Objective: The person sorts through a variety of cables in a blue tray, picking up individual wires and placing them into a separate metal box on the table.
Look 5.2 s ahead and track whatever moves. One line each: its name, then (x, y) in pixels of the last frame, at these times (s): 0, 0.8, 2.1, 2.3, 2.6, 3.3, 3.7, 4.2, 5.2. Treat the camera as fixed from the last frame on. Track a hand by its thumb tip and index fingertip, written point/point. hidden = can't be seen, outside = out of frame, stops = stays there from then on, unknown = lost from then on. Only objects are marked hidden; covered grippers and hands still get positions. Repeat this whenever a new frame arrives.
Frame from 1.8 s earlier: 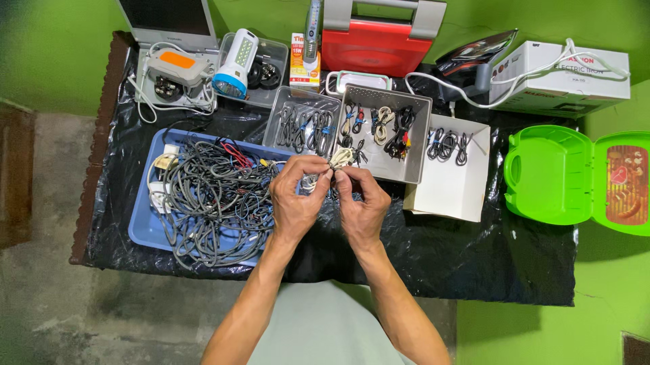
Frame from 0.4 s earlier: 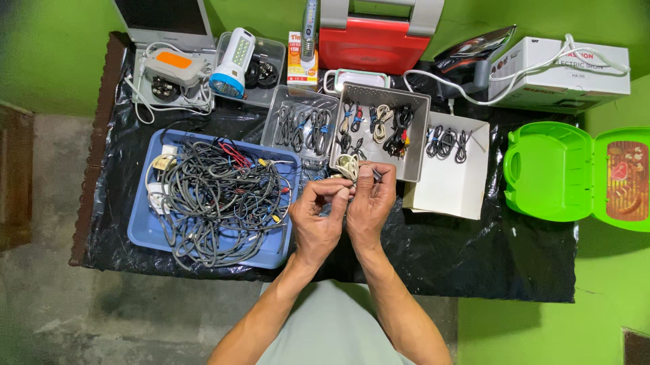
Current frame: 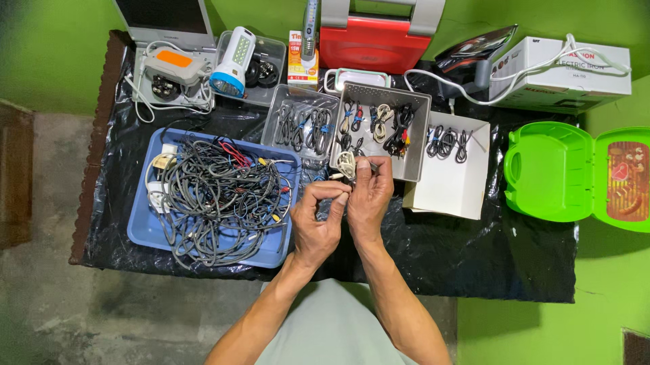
cream coiled cable: (346, 169) (338, 167) (321, 165) (319, 164) (324, 167) (330, 167) (327, 163) stops
left hand: (345, 193)/(338, 191) (342, 189)/(327, 176) (328, 169)/(315, 146) (327, 167)/(313, 146) (329, 173)/(319, 148) (330, 181)/(325, 168) (320, 170)/(319, 162) (321, 182)/(322, 170) (319, 170)/(317, 164)
right hand: (363, 161)/(360, 165) (355, 164)/(356, 167) (336, 173)/(341, 171) (334, 177)/(338, 172) (337, 174)/(341, 168) (342, 172)/(345, 170) (331, 180)/(333, 175) (330, 182)/(328, 177) (329, 182)/(328, 177)

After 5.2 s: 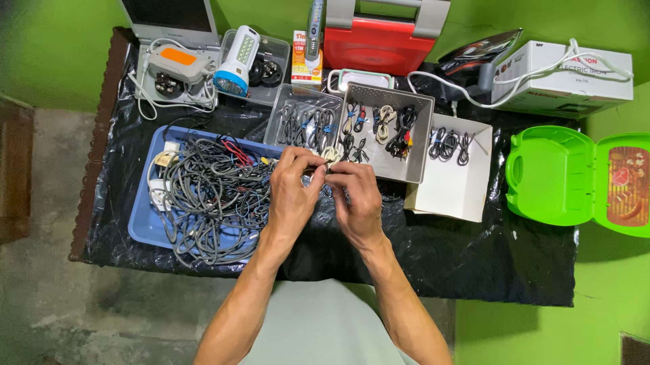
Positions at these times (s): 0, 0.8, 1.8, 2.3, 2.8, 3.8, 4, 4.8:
cream coiled cable: (331, 160) (339, 168) (327, 161) (334, 165) (335, 163) (359, 161) (373, 165) (406, 155)
left hand: (321, 169)/(320, 162) (330, 179)/(327, 171) (326, 175)/(326, 166) (327, 177)/(327, 168) (329, 177)/(325, 172) (346, 168)/(340, 168) (355, 173)/(351, 166) (332, 177)/(328, 168)
right hand: (331, 180)/(331, 176) (337, 172)/(341, 170) (333, 174)/(333, 168) (339, 177)/(335, 176) (338, 175)/(335, 174) (356, 173)/(351, 171) (373, 172)/(370, 169) (404, 161)/(411, 159)

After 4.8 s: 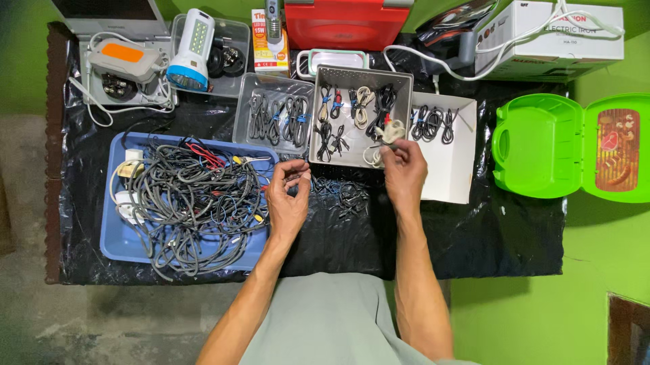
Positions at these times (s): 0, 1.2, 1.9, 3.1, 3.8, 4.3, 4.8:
cream coiled cable: (386, 141) (346, 141) stops
grey cable: hidden hidden hidden (194, 179) (198, 173) (183, 178) (101, 178)
left hand: (308, 173)/(303, 164) (296, 201)/(293, 195) (175, 229)/(166, 225) (187, 179)/(199, 170) (203, 168)/(207, 167) (163, 173)/(170, 162) (105, 208)/(59, 177)
right hand: (384, 147)/(391, 144) (340, 169)/(341, 169) (212, 230)/(215, 225) (198, 176)/(201, 182) (206, 173)/(205, 183) (182, 176)/(176, 181) (112, 180)/(106, 171)

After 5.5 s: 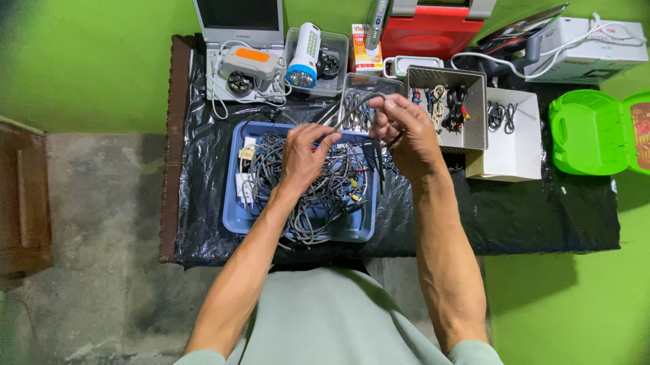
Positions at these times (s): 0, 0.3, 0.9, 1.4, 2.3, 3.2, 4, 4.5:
grey cable: (364, 102) (362, 101) (370, 101) (369, 95) (333, 103) (321, 100) (324, 115) (340, 125)
left hand: (339, 134)/(333, 130) (328, 133)/(326, 128) (316, 144)/(319, 150) (295, 139)/(309, 145) (344, 120)/(335, 118) (330, 108)/(328, 103) (332, 112)/(327, 112) (326, 118)/(317, 136)
right hand: (388, 101)/(375, 104) (392, 102)/(375, 103) (398, 107)/(380, 103) (405, 101)/(389, 89) (353, 127)/(349, 117) (347, 144)/(344, 146) (346, 135)/(345, 139) (365, 136)/(363, 139)

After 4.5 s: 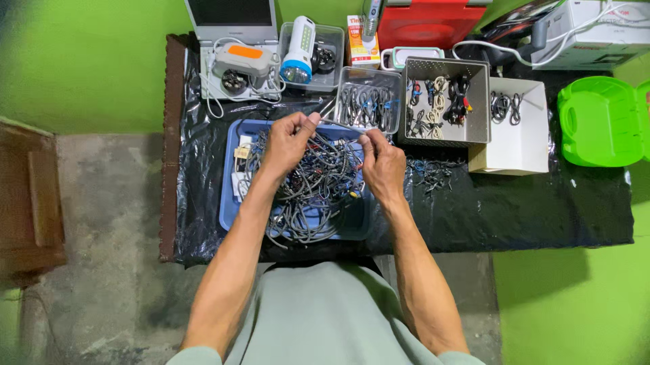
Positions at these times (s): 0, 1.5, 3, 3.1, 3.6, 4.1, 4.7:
grey cable: (335, 124) (366, 141) (364, 126) (352, 128) (349, 132) (372, 141) (376, 106)
left hand: (320, 117)/(312, 135) (344, 149)/(339, 154) (290, 129)/(287, 154) (269, 126)/(274, 153) (259, 124)/(268, 152) (359, 159)/(354, 158) (364, 99)/(353, 102)
right hand: (362, 135)/(360, 138) (402, 99)/(389, 107) (477, 78)/(460, 87) (462, 81)/(447, 91) (468, 93)/(454, 97) (447, 92)/(436, 96) (389, 109)/(374, 124)

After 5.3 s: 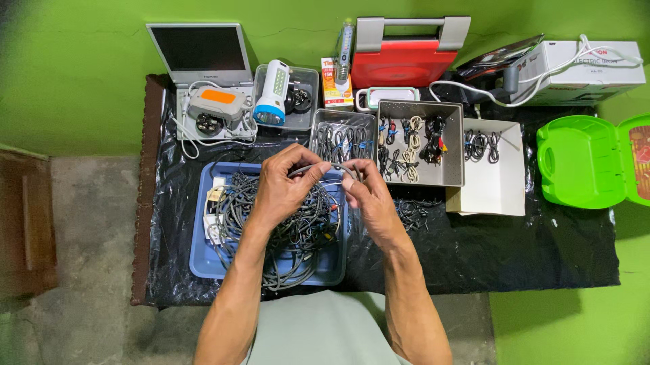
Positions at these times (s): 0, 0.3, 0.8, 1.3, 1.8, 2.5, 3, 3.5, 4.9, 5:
grey cable: (338, 166) (338, 167) (347, 166) (350, 163) (352, 158) (352, 168) (343, 171) stops
left hand: (328, 166)/(318, 166) (325, 171)/(317, 168) (333, 167)/(333, 168) (337, 168)/(342, 168) (333, 164)/(339, 160) (339, 173)/(345, 167) (344, 172)/(339, 156) (324, 168)/(328, 165) (337, 155)/(333, 158) (345, 158)/(339, 161)
right hand: (346, 181)/(344, 171) (348, 177)/(347, 168) (343, 176)/(332, 177) (375, 166)/(356, 181) (374, 172)/(346, 161) (354, 177)/(355, 152) (339, 187)/(345, 160) (341, 184)/(340, 168) (347, 166)/(342, 176) (350, 169)/(342, 179)

